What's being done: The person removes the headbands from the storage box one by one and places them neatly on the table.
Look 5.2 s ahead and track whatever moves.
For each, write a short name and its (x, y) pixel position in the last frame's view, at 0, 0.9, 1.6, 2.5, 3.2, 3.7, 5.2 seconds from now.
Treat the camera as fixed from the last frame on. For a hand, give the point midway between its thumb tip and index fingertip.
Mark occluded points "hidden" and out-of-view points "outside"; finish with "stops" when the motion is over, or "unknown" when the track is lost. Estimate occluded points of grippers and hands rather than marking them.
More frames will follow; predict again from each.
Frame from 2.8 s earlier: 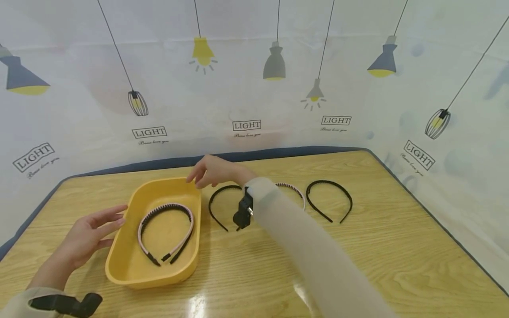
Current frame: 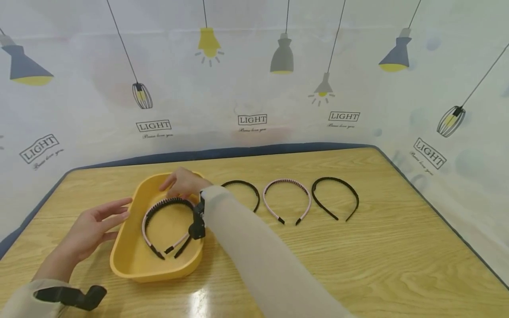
pink toothed headband: (169, 226) (169, 226) (169, 225) (166, 222) (169, 213) (178, 204) (238, 204)
right hand: (169, 192) (175, 196) (177, 196) (172, 191) (177, 182) (184, 172) (238, 171)

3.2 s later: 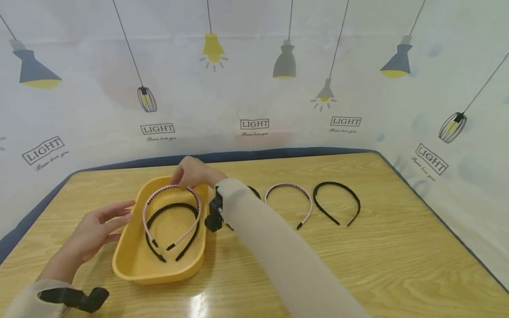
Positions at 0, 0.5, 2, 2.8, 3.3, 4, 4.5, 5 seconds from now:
pink toothed headband: (172, 216) (180, 206) (240, 207) (248, 236) (243, 256) (239, 269) stops
right hand: (180, 184) (187, 175) (241, 174) (247, 201) (242, 219) (240, 231) stops

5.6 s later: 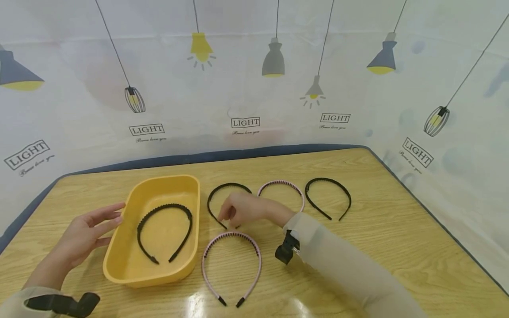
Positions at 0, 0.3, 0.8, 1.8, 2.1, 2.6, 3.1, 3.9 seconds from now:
right hand: (226, 219) (212, 206) (182, 197) (160, 190) (157, 188) (151, 186) (157, 183) (162, 192)

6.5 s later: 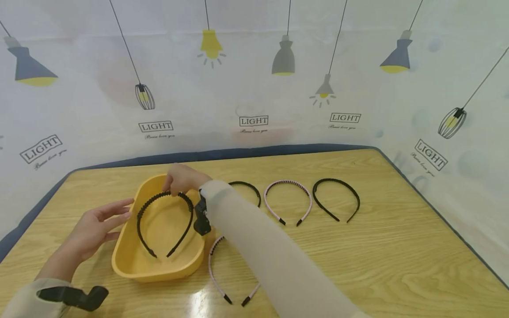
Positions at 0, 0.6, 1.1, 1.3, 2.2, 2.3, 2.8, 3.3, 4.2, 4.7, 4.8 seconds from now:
black toothed headband: (165, 223) (170, 211) (176, 202) (184, 196) (231, 196) (237, 197) (263, 207) (281, 221) (300, 253) (300, 260) (300, 260)
right hand: (174, 190) (177, 179) (182, 169) (190, 163) (231, 161) (236, 162) (261, 174) (277, 187) (292, 216) (292, 222) (293, 222)

